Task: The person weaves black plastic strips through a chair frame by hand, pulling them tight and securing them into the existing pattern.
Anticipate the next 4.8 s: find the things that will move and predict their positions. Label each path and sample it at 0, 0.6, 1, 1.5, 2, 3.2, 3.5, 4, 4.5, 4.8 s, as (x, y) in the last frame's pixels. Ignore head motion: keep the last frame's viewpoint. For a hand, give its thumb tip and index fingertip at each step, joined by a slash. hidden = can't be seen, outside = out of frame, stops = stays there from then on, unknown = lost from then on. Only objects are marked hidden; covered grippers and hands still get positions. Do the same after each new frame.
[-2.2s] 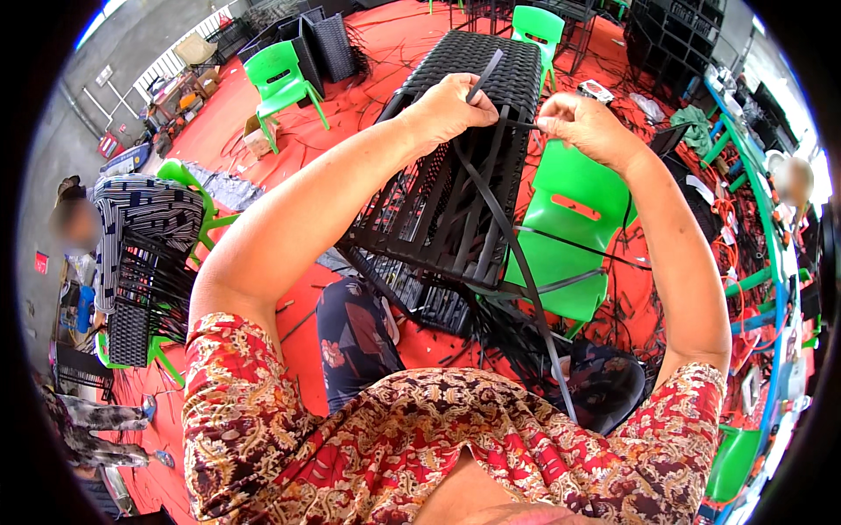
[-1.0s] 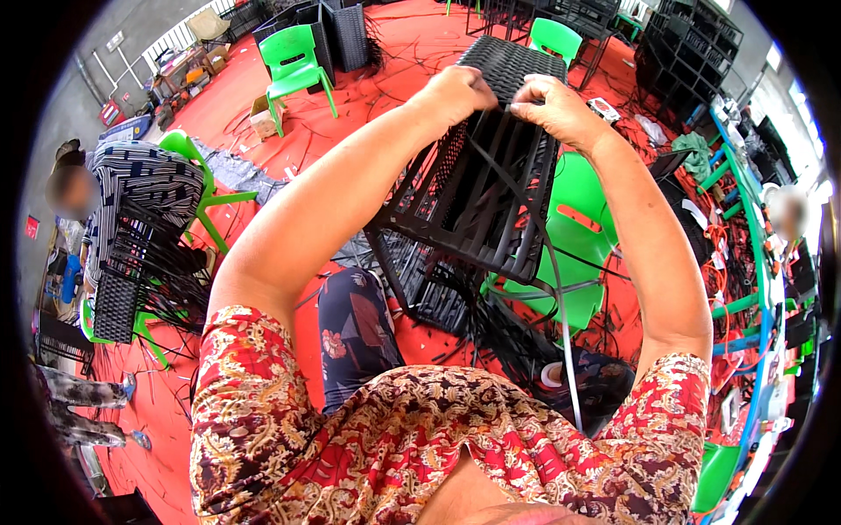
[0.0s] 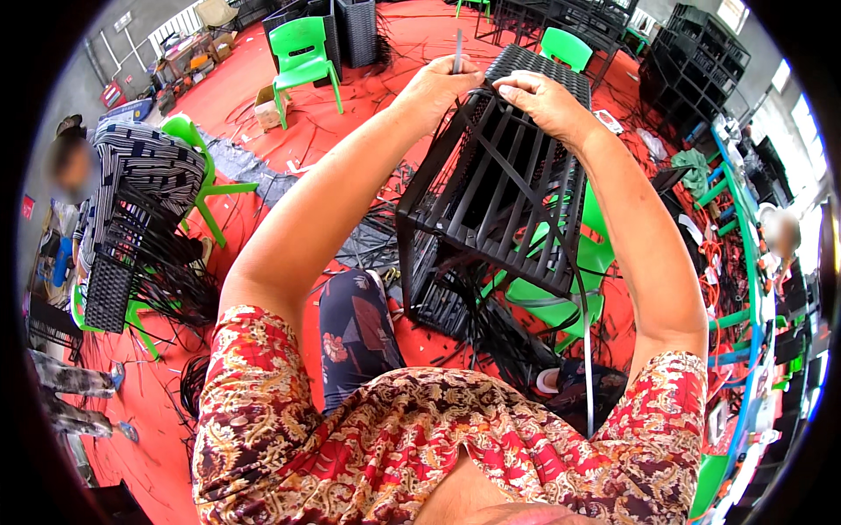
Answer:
long black plastic strip: (552, 226) (535, 213) (519, 233) (517, 235) (495, 240) (506, 228) (425, 224) (405, 234) (390, 237) (394, 242)
left hand: (487, 81)/(484, 82) (475, 103)/(472, 107) (479, 107)/(480, 105) (482, 109)/(476, 107) (472, 119)/(450, 123) (478, 100)/(464, 102) (314, 105)/(312, 103) (388, 90)/(380, 94) (383, 89)/(377, 103) (379, 96)/(380, 110)
right hand: (501, 94)/(504, 100) (503, 101)/(501, 115) (504, 106)/(508, 121) (505, 107)/(510, 123) (501, 105)/(506, 121) (487, 102)/(493, 107) (619, 111)/(610, 107) (587, 174)/(583, 168) (568, 146)/(559, 141) (575, 152)/(556, 143)

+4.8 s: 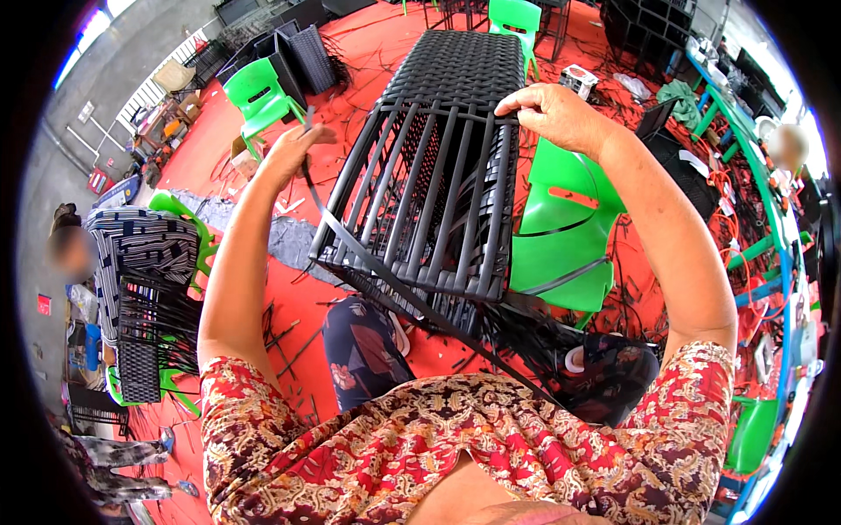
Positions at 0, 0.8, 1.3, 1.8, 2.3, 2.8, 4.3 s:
black partly woven chair frame: (434, 165) (418, 166) (415, 172) (418, 168) (425, 164) stops
long black plastic strip: (368, 260) (364, 259) (360, 254) (308, 175) (334, 117) (302, 193) (466, 90)
left hand: (320, 124)/(328, 136) (273, 157)/(270, 153) (331, 116)/(326, 116) (346, 116)/(345, 133) (299, 131)/(290, 133) (345, 107)/(342, 116) (465, 107)/(452, 94)
right hand: (522, 115)/(501, 113) (514, 127)/(491, 111) (532, 122)/(503, 113) (525, 111)/(495, 111) (498, 141)/(487, 110) (511, 125)/(494, 114) (482, 105)/(472, 100)

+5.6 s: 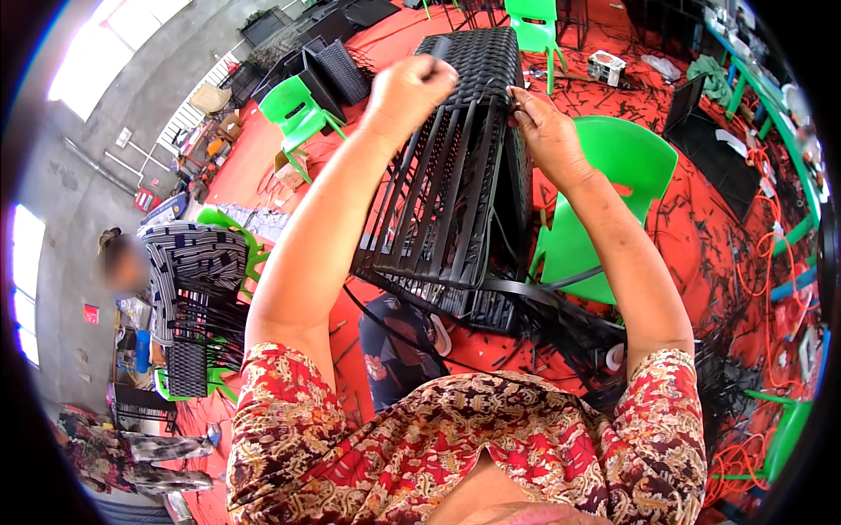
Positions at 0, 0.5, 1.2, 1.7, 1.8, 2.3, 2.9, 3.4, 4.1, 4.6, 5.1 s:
black partly woven chair frame: (444, 164) (436, 161) (436, 165) (433, 160) (432, 161) (436, 160) (433, 160) (473, 191) (473, 191) (455, 173) (472, 171)
long black plastic strip: (368, 312) (374, 312) (371, 145) hidden hidden hidden hidden (347, 318) (603, 174) (566, 256) (557, 251)
left hand: (447, 76)/(442, 76) (367, 135)/(375, 131) (365, 146)/(369, 153) (374, 150)/(383, 154) (377, 149)/(387, 153) (372, 154)/(384, 152) (363, 149)/(382, 149) (264, 184)/(336, 191) (533, 131)/(529, 121) (467, 119)/(473, 99) (472, 123)/(479, 102)
right hand: (519, 113)/(512, 91) (519, 108)/(502, 87) (521, 106)/(486, 87) (509, 103)/(483, 88) (509, 105)/(483, 90) (527, 112)/(492, 93) (522, 130)/(480, 105) (501, 267)/(486, 233) (614, 198)/(595, 203) (525, 155)/(513, 164) (518, 147)/(497, 151)

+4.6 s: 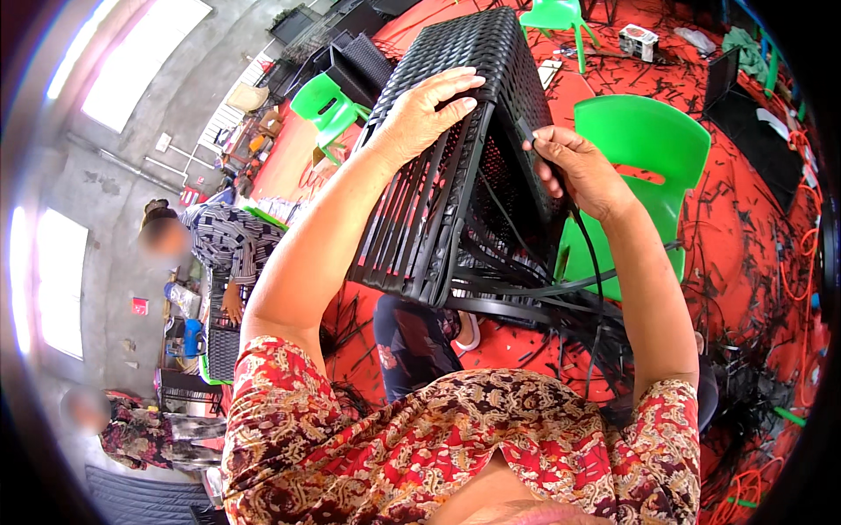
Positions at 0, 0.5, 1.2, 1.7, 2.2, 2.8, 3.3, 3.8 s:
long black plastic strip: (589, 249) (577, 243) (541, 225) (544, 221) (595, 248) (613, 235) (655, 222) (678, 235)
left hand: (474, 104)/(481, 82) (475, 108)/(483, 86) (476, 105)/(483, 82) (466, 99)/(478, 86) (494, 109)/(478, 104) (504, 91)/(499, 92) (495, 74)/(497, 82) (496, 73)/(497, 85)
right hand: (540, 138)/(528, 149) (531, 131)/(509, 135) (516, 136)/(505, 135) (513, 127)/(506, 127) (521, 118)/(528, 113) (531, 107)/(531, 97) (580, 125)/(575, 113) (633, 139)/(639, 142)

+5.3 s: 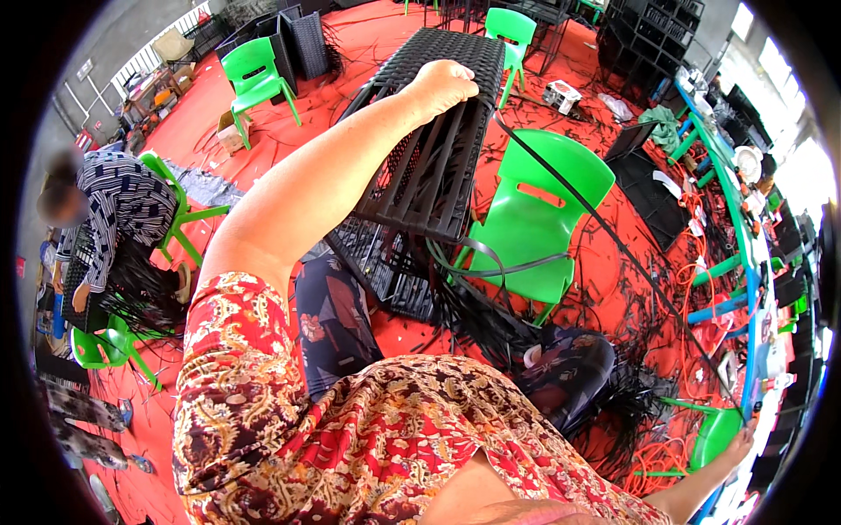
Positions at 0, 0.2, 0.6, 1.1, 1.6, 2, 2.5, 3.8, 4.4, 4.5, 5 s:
black partly woven chair frame: (427, 151) (428, 148) (428, 153) (428, 153) (428, 153) (428, 153) (428, 153) (454, 150) (459, 148) (464, 147) (436, 151)
long black plastic strip: (618, 243) (576, 261) (563, 106) (547, 156) (546, 200) (541, 186) (544, 245) (492, 205) (507, 196) (513, 194) (470, 116)
left hand: (475, 91)/(472, 90) (477, 87)/(472, 87) (526, 87)/(524, 99) (573, 217)/(571, 232) (527, 140)/(535, 149) (554, 227)/(554, 240) (501, 229)/(507, 218) (434, 121)/(426, 112) (449, 112)/(442, 104) (457, 113)/(449, 105) (458, 102)/(454, 105)
right hand: (747, 430)/(754, 421) (789, 328)/(796, 312) (618, 203)/(609, 188) (626, 204)/(594, 180) (603, 263)/(598, 249) (583, 225)/(583, 192) (532, 169)/(514, 175) (461, 140)/(448, 148) (468, 129)/(457, 138) (471, 129)/(461, 137) (486, 125)/(483, 118)

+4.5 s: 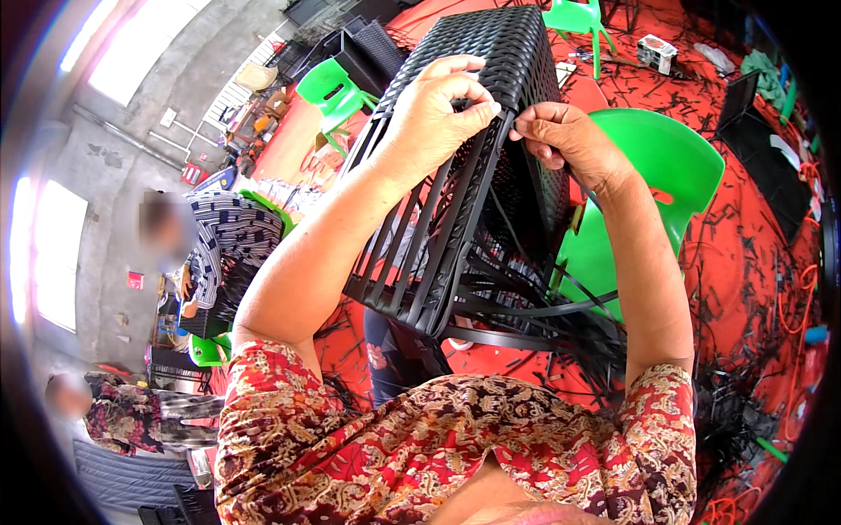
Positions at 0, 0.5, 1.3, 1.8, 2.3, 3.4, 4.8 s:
black partly woven chair frame: (463, 171) (440, 178) (442, 185) (444, 185) (443, 183) (447, 179) (453, 180)
long black plastic strip: (589, 197) (515, 108) (620, 226) (627, 221) (627, 220) (612, 232) (632, 190)
left hand: (494, 110)/(485, 103) (497, 96)/(496, 100) (512, 100)/(507, 97) (513, 110)/(513, 98) (511, 107)/(512, 95) (506, 105)/(508, 97) (506, 91)/(505, 84)
right hand: (523, 123)/(516, 135) (535, 116)/(532, 108) (536, 93)/(544, 94) (532, 95)/(543, 101) (522, 98)/(536, 91) (524, 100)/(526, 84) (509, 86)/(502, 83)

